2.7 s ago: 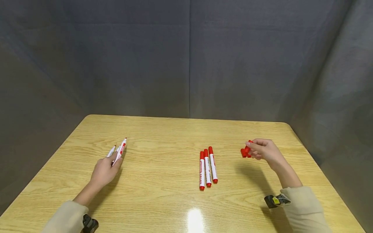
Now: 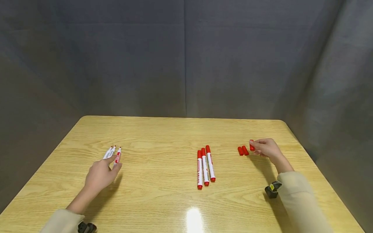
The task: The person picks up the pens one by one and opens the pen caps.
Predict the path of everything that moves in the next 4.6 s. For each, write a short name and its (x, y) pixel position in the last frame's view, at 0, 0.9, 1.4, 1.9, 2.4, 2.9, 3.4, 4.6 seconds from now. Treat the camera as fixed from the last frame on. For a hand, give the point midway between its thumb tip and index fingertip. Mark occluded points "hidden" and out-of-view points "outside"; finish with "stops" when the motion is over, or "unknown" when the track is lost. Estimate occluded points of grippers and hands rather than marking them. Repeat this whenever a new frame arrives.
left hand: (124, 157) (127, 157) (144, 156) (164, 155) (186, 163) (195, 168) stops

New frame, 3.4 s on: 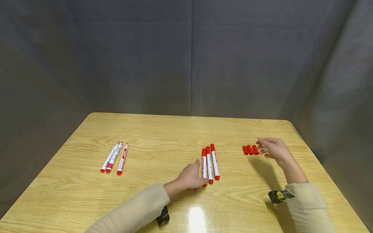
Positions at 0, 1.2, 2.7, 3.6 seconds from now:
red and white marker: (204, 168) (200, 166) (201, 156) hidden
red marker cap: (204, 152) (201, 151) (209, 139) hidden
left hand: (202, 166) (202, 165) (203, 155) unknown
right hand: (253, 140) (248, 141) (207, 135) unknown

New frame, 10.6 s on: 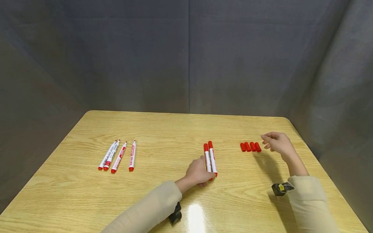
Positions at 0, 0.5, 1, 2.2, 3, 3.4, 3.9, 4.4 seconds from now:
red and white marker: (207, 162) (207, 162) (205, 164) (204, 159) (201, 156) (201, 150) (199, 149) (195, 162)
red marker cap: (206, 148) (205, 147) (205, 149) (209, 141) (210, 139) (211, 134) (208, 133) (243, 118)
left hand: (211, 167) (212, 168) (205, 163) (203, 161) (202, 154) (203, 149) (201, 148) (198, 161)
right hand: (258, 135) (258, 135) (253, 136) (207, 136) (207, 133) (209, 129) (208, 132) (237, 117)

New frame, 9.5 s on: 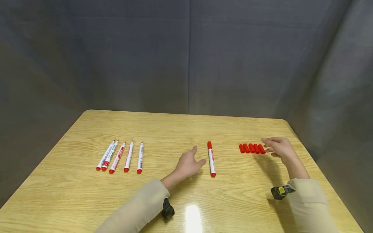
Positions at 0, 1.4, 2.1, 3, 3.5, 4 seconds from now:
red and white marker: (212, 161) (210, 160) (213, 158) (215, 152) (213, 152) hidden
red marker cap: (209, 145) (209, 145) (215, 142) (220, 134) (220, 137) hidden
left hand: (200, 151) (212, 164) (213, 156) (214, 153) (215, 151) unknown
right hand: (259, 138) (255, 139) (244, 138) (222, 130) (217, 133) unknown

